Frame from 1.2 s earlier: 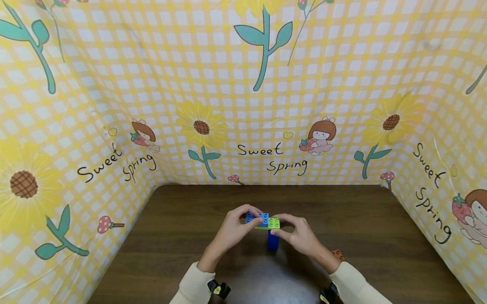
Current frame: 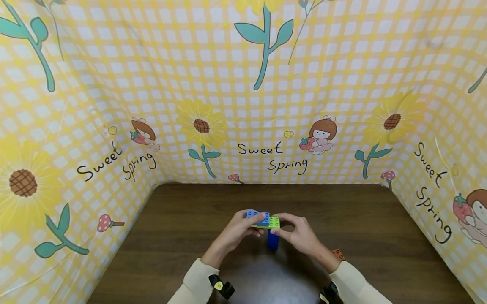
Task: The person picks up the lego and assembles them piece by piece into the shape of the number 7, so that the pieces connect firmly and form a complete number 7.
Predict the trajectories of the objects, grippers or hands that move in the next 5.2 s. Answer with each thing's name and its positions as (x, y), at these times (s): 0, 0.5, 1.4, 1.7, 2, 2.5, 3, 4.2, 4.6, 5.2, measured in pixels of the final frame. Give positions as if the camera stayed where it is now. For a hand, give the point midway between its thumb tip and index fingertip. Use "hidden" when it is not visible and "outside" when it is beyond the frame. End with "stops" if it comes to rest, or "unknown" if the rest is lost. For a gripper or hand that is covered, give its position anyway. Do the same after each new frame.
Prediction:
left hand: (258, 215) (257, 215) (257, 215) (256, 215) (256, 215) (253, 212) (249, 219) stops
right hand: (262, 223) (262, 223) (262, 222) (262, 223) (262, 222) (262, 222) (262, 222) (283, 229) (298, 232) (319, 242)

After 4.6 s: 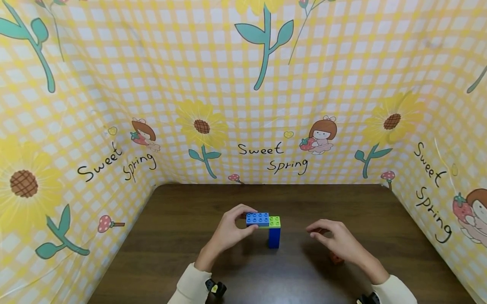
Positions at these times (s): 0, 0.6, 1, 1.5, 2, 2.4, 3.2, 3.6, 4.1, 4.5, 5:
orange lego brick: (336, 258) (336, 258) (336, 257) (335, 255) (335, 254) (329, 248) (313, 230) (304, 222) (293, 215) (284, 212) (279, 214)
right hand: (299, 231) (319, 242) (321, 253) (320, 255) (320, 254) (315, 245) (301, 229) (291, 221) (280, 214) (272, 212) (266, 215)

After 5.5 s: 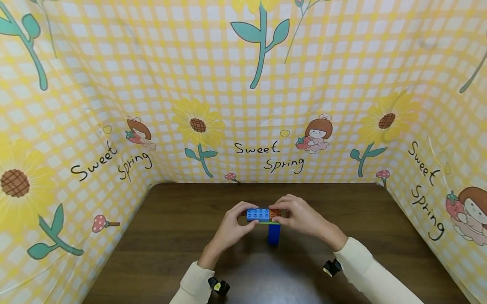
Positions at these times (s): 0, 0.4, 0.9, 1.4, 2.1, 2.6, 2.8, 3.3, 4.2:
left hand: (251, 214) (251, 214) (251, 214) (251, 214) (247, 214) (247, 214) (247, 213) (241, 213) (241, 207)
right hand: (262, 213) (262, 214) (262, 214) (262, 214) (263, 214) (265, 222) (265, 225) stops

